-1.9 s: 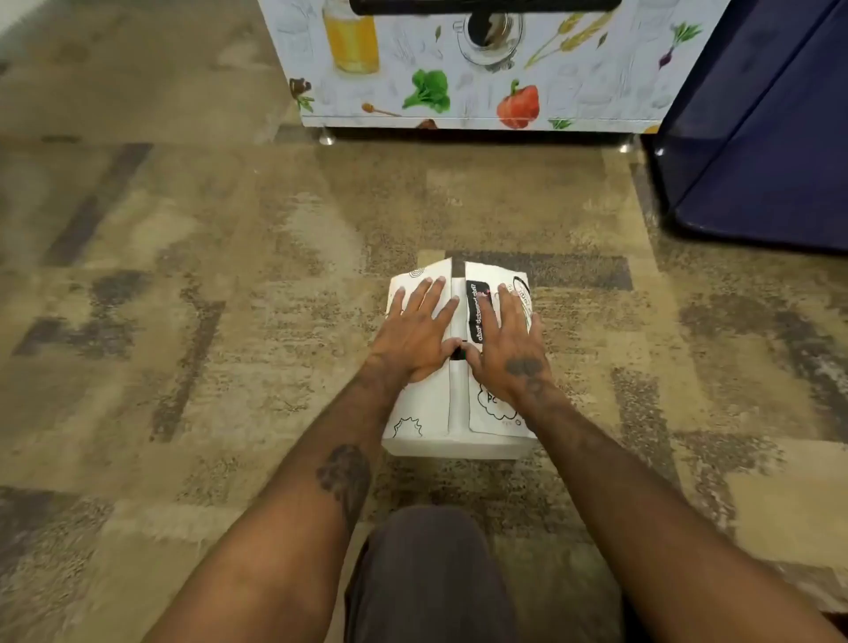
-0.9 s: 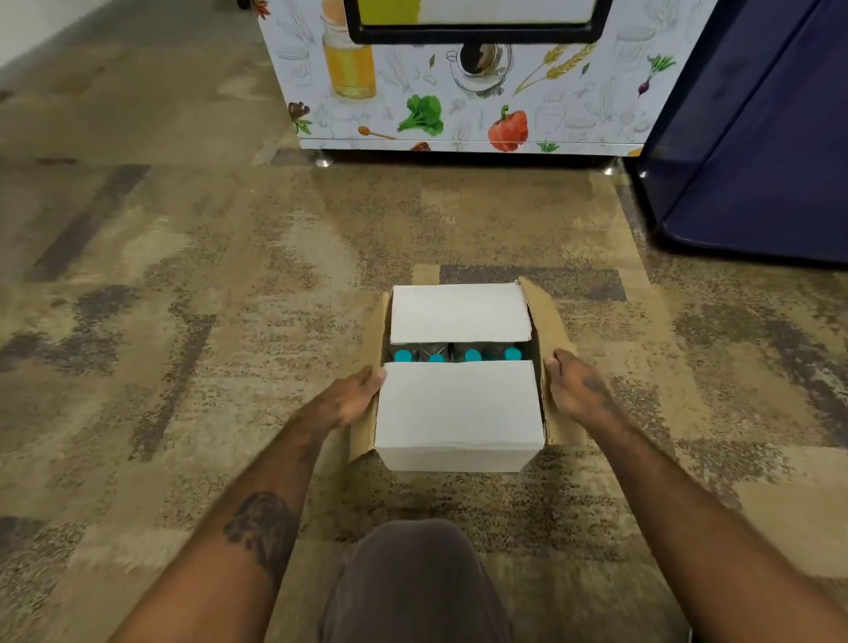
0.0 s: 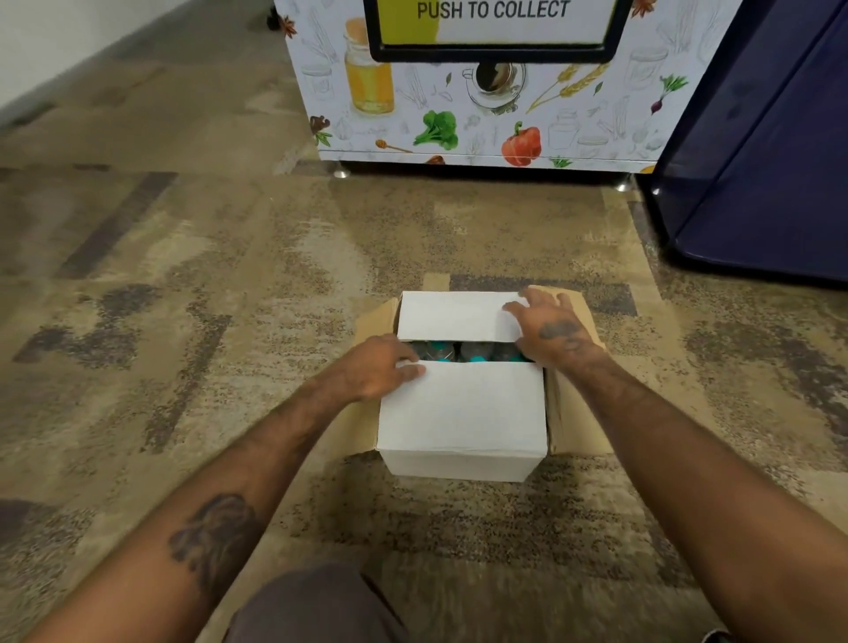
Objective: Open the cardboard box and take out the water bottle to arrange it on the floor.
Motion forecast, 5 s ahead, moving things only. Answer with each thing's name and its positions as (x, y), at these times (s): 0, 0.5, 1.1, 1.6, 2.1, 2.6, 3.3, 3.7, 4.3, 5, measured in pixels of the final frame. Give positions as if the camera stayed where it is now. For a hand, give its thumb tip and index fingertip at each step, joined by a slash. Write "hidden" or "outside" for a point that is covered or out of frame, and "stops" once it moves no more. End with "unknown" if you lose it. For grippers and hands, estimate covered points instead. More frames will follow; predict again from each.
teal-capped water bottle: hidden (512, 320) (512, 320) (508, 322) (516, 308) (631, 239) (601, 324) stops
teal-capped water bottle: hidden (484, 320) (484, 320) (484, 320) (484, 320) (484, 320) (484, 320) (484, 320) (492, 319) (627, 300)
left hand: (422, 366)/(414, 365) (425, 494)/(431, 456) (461, 435)/(447, 411) (470, 373)/(453, 334) stops
right hand: (524, 336)/(507, 301) (515, 273)/(509, 250) (511, 299)/(504, 279) (513, 323)/(512, 309) (517, 300)/(515, 283) (646, 185)/(641, 183) (590, 309)/(599, 311) (603, 255)/(604, 248) (497, 309)/(493, 299) (624, 260)/(631, 249)

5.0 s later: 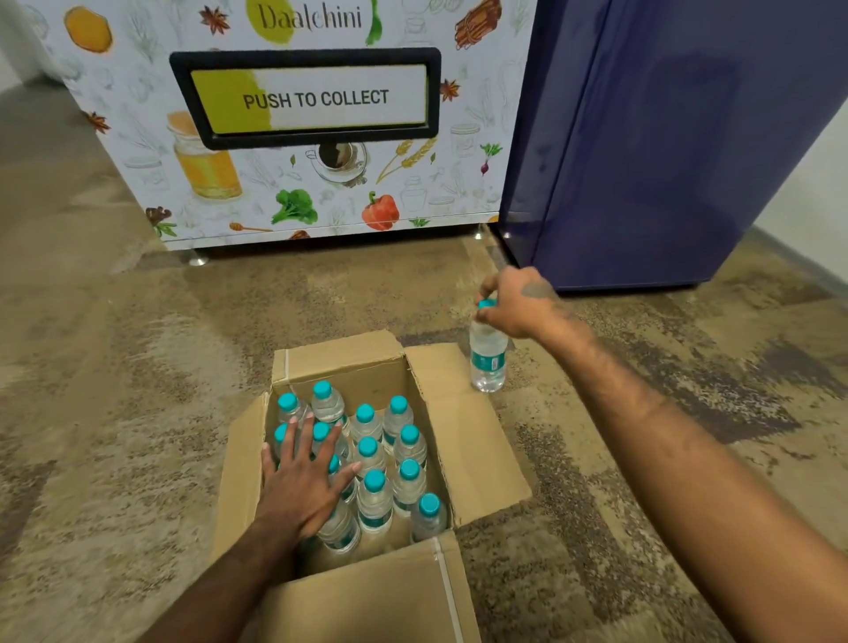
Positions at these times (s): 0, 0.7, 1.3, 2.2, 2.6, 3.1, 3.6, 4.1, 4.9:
teal-capped water bottle: (488, 349) (484, 386) hidden hidden (492, 398) stops
teal-capped water bottle: (398, 419) (398, 419) (398, 419) (393, 390) (466, 348) (515, 417) (509, 423) stops
teal-capped water bottle: (409, 447) (409, 447) (409, 447) (409, 447) (409, 447) (409, 447) (409, 447) (404, 447) (444, 387)
right hand: (475, 312)/(479, 299) (479, 383)/(476, 373) (450, 332)/(445, 325) (391, 367)/(399, 351) (456, 310)/(479, 312) (507, 392)/(524, 392) (494, 409)/(516, 408) (402, 436)/(394, 423) (442, 350)/(451, 346)

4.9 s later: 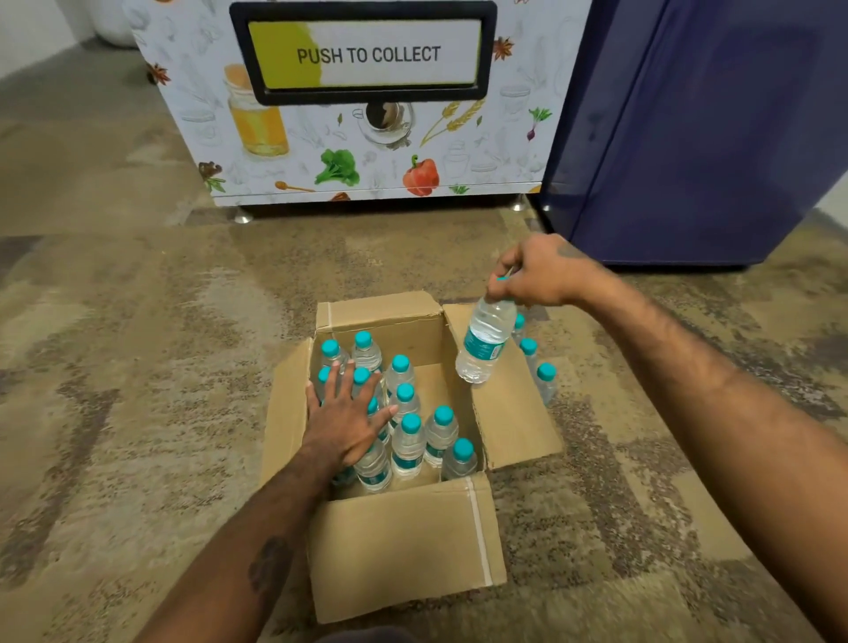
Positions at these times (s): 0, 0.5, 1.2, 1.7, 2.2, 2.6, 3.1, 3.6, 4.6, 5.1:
teal-capped water bottle: (486, 334) (569, 384) (546, 407) stops
teal-capped water bottle: (460, 461) (460, 461) (460, 461) (457, 461) (485, 405) (604, 390) (568, 444) (560, 444) stops
teal-capped water bottle: (441, 436) (441, 436) (441, 436) (441, 436) (441, 436) (441, 436) (441, 436) (441, 436) (518, 302) (557, 337)
right hand: (487, 298)/(496, 295) (560, 343)/(584, 350) (538, 367)/(560, 375) (446, 456)/(448, 426) (480, 367)/(497, 360) (587, 348)/(608, 344) (555, 422)/(571, 415) (513, 363)/(514, 366) (523, 267)/(523, 262) (551, 315)/(557, 310)

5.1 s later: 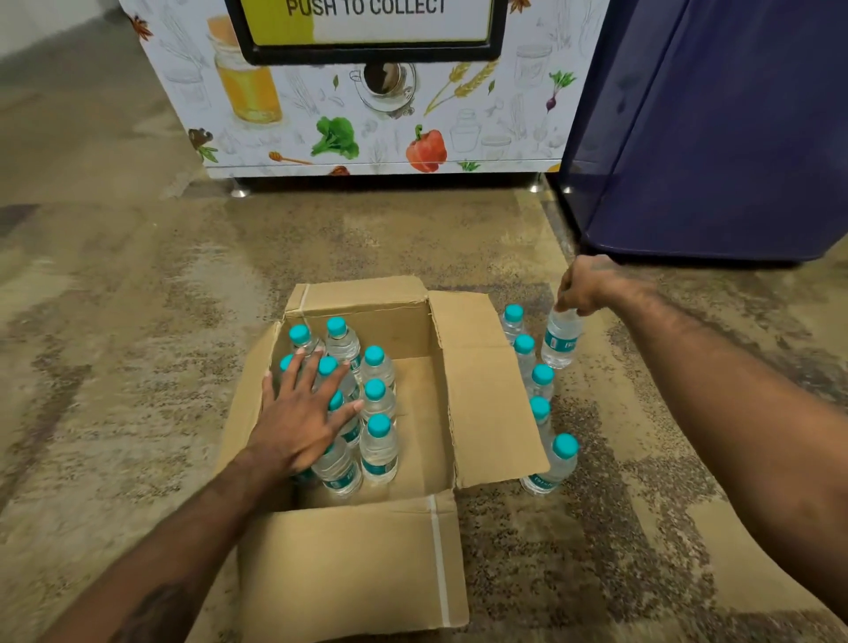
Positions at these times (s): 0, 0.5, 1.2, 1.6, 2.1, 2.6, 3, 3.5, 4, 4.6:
teal-capped water bottle: (562, 334) (538, 331) (537, 323) stops
teal-capped water bottle: (375, 367) (375, 367) (369, 368) (384, 345) (511, 267) (558, 353) (546, 351) stops
teal-capped water bottle: (376, 400) (376, 400) (376, 400) (376, 400) (376, 400) (376, 400) (376, 400) (371, 402) (388, 389) (584, 350)
right hand: (556, 309)/(564, 302) (527, 315)/(543, 310) (358, 359)/(357, 342) (376, 321)/(381, 311) (513, 204)/(539, 214) (550, 317)/(572, 323) (540, 339)/(562, 343) (362, 387)/(359, 367) (376, 363)/(390, 352) (572, 297)/(593, 302)

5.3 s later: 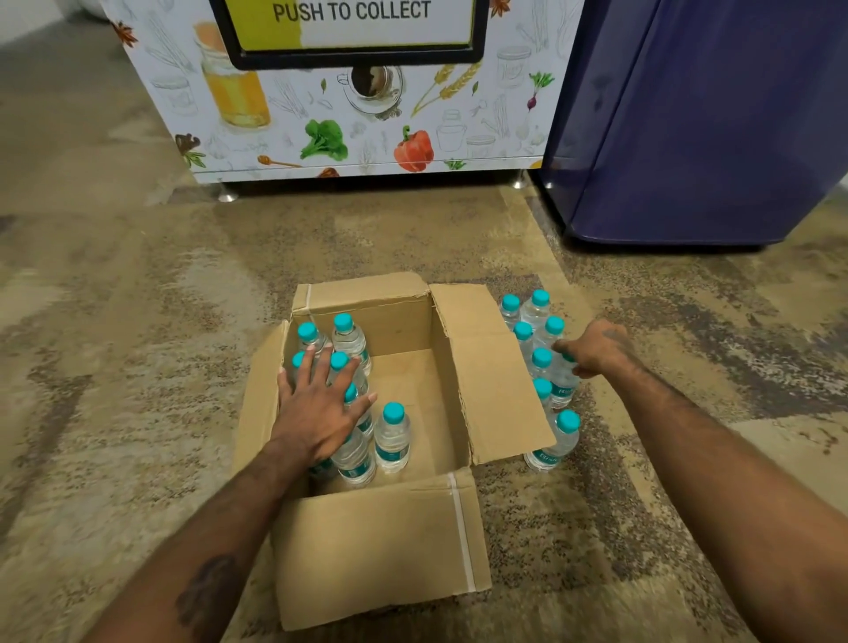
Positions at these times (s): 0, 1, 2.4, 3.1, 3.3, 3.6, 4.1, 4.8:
teal-capped water bottle: (392, 436) (445, 359) hidden (576, 400) stops
teal-capped water bottle: (352, 459) (352, 459) (352, 459) (355, 448) (385, 390) (538, 321) (622, 421) (596, 447)
left hand: (372, 390)/(353, 353) (374, 389)/(356, 353) (369, 387)/(350, 351) (310, 408)/(296, 373) (318, 410)/(305, 372) (330, 416)/(308, 373) (333, 419)/(306, 372) (335, 421)/(309, 372)
right hand: (553, 346)/(579, 362) (443, 326)/(453, 318) (514, 344)/(535, 339) (339, 431)/(341, 402) (374, 358)/(387, 340) (535, 271)/(558, 263) (614, 386)/(633, 385) (576, 398)/(603, 391)

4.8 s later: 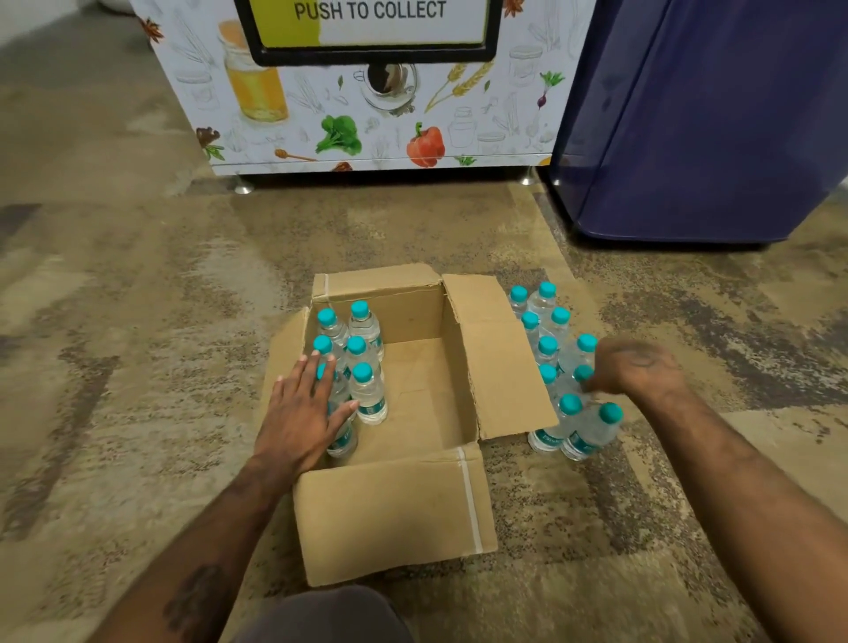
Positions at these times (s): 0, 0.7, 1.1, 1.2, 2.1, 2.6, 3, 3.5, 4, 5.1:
teal-capped water bottle: (367, 394) (380, 390) (510, 255) (550, 247) (572, 301) stops
teal-capped water bottle: (358, 355) (358, 355) (358, 355) (358, 355) (358, 355) (358, 355) (373, 367) (546, 260) (603, 312) (572, 328)
left hand: (354, 399)/(329, 354) (357, 399)/(338, 354) (368, 387)/(337, 342) stops
right hand: (580, 382)/(606, 376) (373, 372)/(372, 359) (518, 217)/(521, 205) (557, 213)/(562, 201) (578, 288)/(579, 275) (364, 347)/(354, 321) (363, 353)/(372, 336) (552, 200)/(561, 204) (592, 284)/(614, 288) (360, 323)/(357, 298)

